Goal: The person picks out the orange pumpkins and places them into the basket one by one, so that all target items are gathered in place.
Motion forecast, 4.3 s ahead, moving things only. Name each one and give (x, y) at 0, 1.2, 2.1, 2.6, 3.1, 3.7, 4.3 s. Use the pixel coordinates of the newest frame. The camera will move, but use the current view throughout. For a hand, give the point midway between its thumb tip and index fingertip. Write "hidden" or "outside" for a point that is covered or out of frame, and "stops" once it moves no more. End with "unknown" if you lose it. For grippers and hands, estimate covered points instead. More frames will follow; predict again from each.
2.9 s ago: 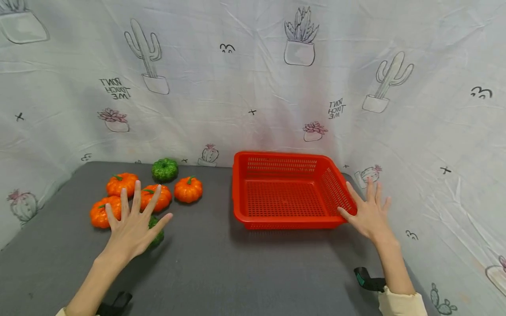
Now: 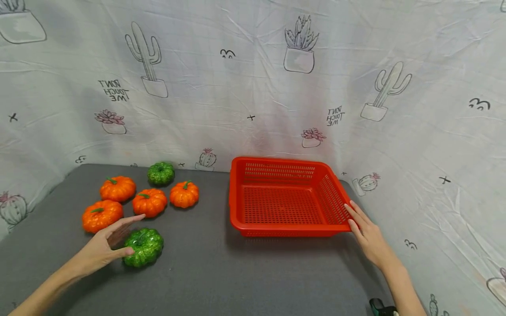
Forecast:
orange pumpkin: (102, 216) (103, 218) (108, 226) (111, 229) (114, 227) (117, 227) (118, 228)
left hand: (134, 234) (91, 205) (101, 212) (117, 219) (120, 218) (122, 220) (122, 222)

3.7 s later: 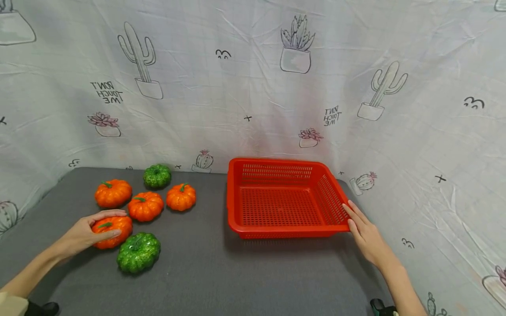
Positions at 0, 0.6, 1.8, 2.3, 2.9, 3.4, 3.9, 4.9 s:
orange pumpkin: (112, 231) (113, 231) (113, 231) (113, 232) (110, 224) (136, 197) (188, 187) (264, 167)
left hand: (117, 224) (118, 226) (118, 225) (118, 226) (115, 216) (142, 190) (196, 182) (273, 163)

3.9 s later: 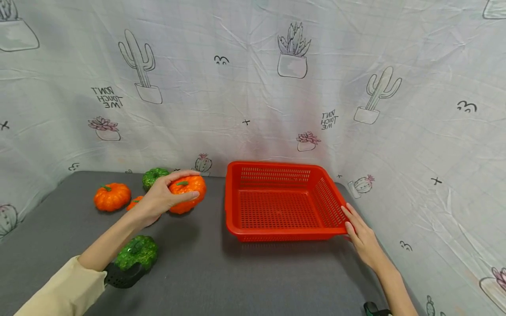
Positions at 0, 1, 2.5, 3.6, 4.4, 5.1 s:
orange pumpkin: (187, 190) (262, 170) (308, 171) (303, 187) (305, 194) (306, 194)
left hand: (195, 184) (271, 166) (315, 170) (311, 186) (308, 195) (307, 192)

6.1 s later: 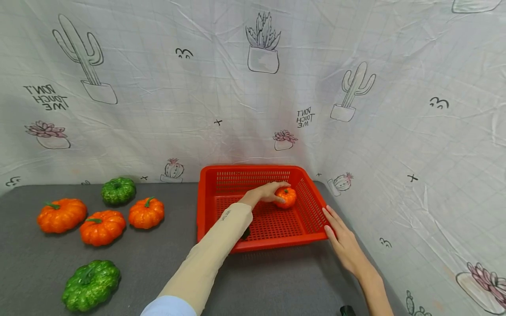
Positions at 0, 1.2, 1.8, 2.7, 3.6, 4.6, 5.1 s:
left hand: (286, 194) (286, 195) (285, 192) (256, 168) (145, 200) (54, 188) (46, 183)

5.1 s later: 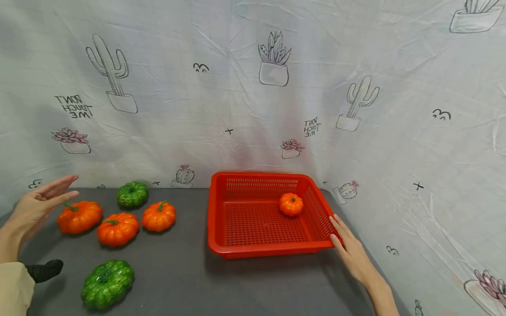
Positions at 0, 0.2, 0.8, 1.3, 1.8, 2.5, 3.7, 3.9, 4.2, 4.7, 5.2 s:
orange pumpkin: (80, 217) (80, 217) (87, 221) (88, 226) (89, 226) hidden (93, 224) (93, 224) (93, 225) (79, 216) (109, 211)

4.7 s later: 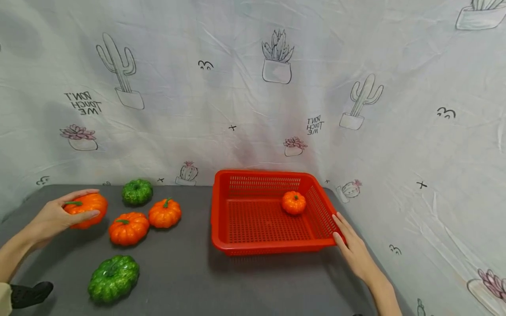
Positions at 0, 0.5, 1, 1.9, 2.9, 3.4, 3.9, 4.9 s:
orange pumpkin: (86, 211) (116, 206) (156, 213) (240, 193) (300, 183) (307, 183) (303, 204) (303, 229)
left hand: (94, 200) (122, 197) (164, 203) (246, 189) (308, 177) (316, 181) (311, 203) (310, 235)

